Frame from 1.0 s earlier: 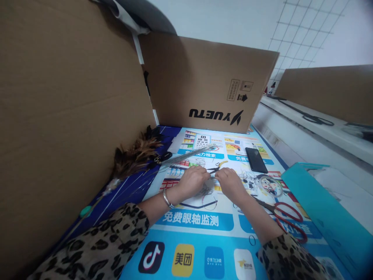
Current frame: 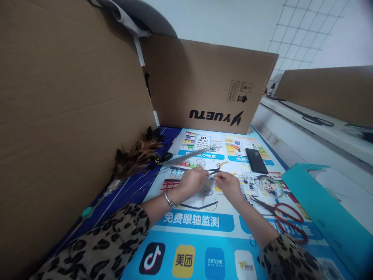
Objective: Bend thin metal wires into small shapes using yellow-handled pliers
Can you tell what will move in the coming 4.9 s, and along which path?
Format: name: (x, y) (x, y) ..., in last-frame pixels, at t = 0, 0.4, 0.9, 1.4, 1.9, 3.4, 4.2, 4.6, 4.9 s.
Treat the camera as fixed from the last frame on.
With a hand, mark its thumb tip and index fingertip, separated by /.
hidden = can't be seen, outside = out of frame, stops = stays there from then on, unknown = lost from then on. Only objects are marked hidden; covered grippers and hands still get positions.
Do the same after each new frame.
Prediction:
left hand: (206, 176)/(207, 179) (212, 178)/(212, 178) (213, 179)/(211, 180) (212, 179)/(210, 180) (211, 185)/(211, 183) (207, 178)/(206, 180) (204, 176)/(205, 178) (210, 177)/(210, 179) (212, 178)/(210, 180)
right hand: (217, 177)/(215, 179) (216, 176)/(215, 176) (216, 175)/(215, 176) (215, 176)/(214, 177) (222, 176)/(222, 176) (219, 179)/(218, 179) (219, 178)/(216, 180) (216, 175)/(216, 177) (215, 175)/(215, 176)

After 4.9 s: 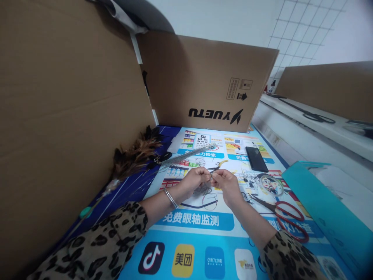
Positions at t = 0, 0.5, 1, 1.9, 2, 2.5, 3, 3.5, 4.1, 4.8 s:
left hand: (211, 177)/(209, 179) (212, 178)/(211, 181) (212, 179)/(210, 181) (209, 184)/(208, 186) (208, 189)/(207, 192) (209, 192)/(205, 196) (210, 189)/(212, 191) (206, 178)/(205, 181) (205, 178)/(205, 180) (212, 175)/(209, 177)
right hand: (215, 173)/(214, 175) (215, 175)/(215, 176) (213, 176)/(215, 178) (223, 174)/(222, 174) (223, 176)/(222, 175) (223, 176)/(222, 178) (223, 175)/(222, 176) (216, 179)/(215, 181) (218, 179)/(217, 182) (214, 175)/(214, 176)

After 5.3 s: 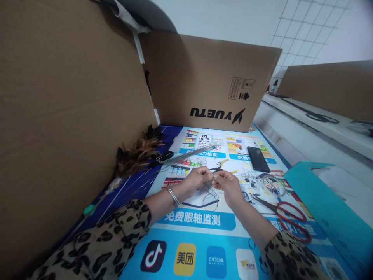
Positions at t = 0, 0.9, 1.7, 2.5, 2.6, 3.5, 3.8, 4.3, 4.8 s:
left hand: (214, 175)/(211, 178) (216, 175)/(211, 178) (215, 186)/(213, 185) (213, 179)/(212, 181) (212, 176)/(211, 178) (210, 176)/(213, 176) (209, 176)/(211, 178) (207, 178)/(207, 179) (207, 179)/(208, 180)
right hand: (216, 175)/(216, 176) (216, 175)/(216, 176) (228, 174)/(226, 174) (228, 175)/(227, 176) (228, 175)/(227, 175) (223, 175)/(220, 177) (221, 175)/(218, 176) (218, 177)/(217, 179) (220, 179)/(219, 182)

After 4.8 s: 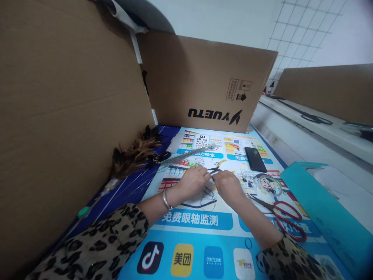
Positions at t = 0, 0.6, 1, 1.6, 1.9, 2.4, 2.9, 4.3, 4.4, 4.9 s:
left hand: (204, 179)/(205, 180) (207, 174)/(207, 176) (212, 175)/(208, 177) (213, 175)/(208, 178) (213, 175)/(208, 178) (212, 175)/(209, 177) (210, 190)/(209, 190) (210, 176)/(210, 178) (211, 176)/(209, 179) (207, 176)/(207, 177)
right hand: (218, 179)/(216, 182) (214, 175)/(213, 175) (214, 173)/(213, 174) (214, 173)/(213, 174) (213, 174)/(213, 175) (213, 174)/(213, 176) (223, 181)/(223, 182) (222, 180)/(222, 180) stops

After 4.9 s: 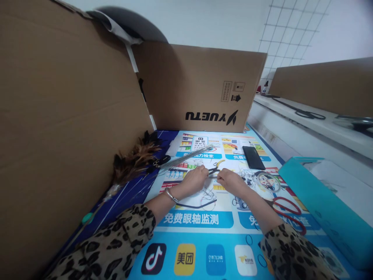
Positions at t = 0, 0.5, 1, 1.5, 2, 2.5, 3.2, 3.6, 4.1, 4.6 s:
left hand: (205, 176)/(207, 177) (207, 172)/(208, 174) (206, 176)/(207, 176) (205, 179)/(205, 180) (204, 177)/(204, 179) (208, 175)/(208, 176) (210, 176)/(207, 177) (210, 176)/(207, 177) (209, 175)/(208, 175) (206, 193)/(208, 193)
right hand: (219, 180)/(220, 181) (221, 175)/(220, 177) (220, 174)/(218, 176) (218, 176)/(216, 179) (217, 178)/(215, 180) (212, 174)/(212, 174) (211, 174)/(212, 175) (211, 175)/(212, 176) (214, 172)/(213, 174) (219, 176)/(218, 176)

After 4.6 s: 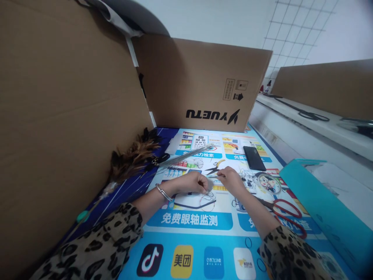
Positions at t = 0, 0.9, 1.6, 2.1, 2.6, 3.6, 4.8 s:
left hand: (206, 193)/(207, 193) (208, 177)/(209, 177) (201, 173)/(202, 175) (202, 175)/(203, 176) (202, 176)/(203, 176) (206, 175)/(207, 176) (210, 177)/(207, 177)
right hand: (219, 176)/(219, 176) (220, 173)/(219, 175) (219, 172)/(217, 170) (218, 176)/(214, 175) (218, 177)/(213, 175) (213, 175)/(212, 174) (210, 177)/(212, 177)

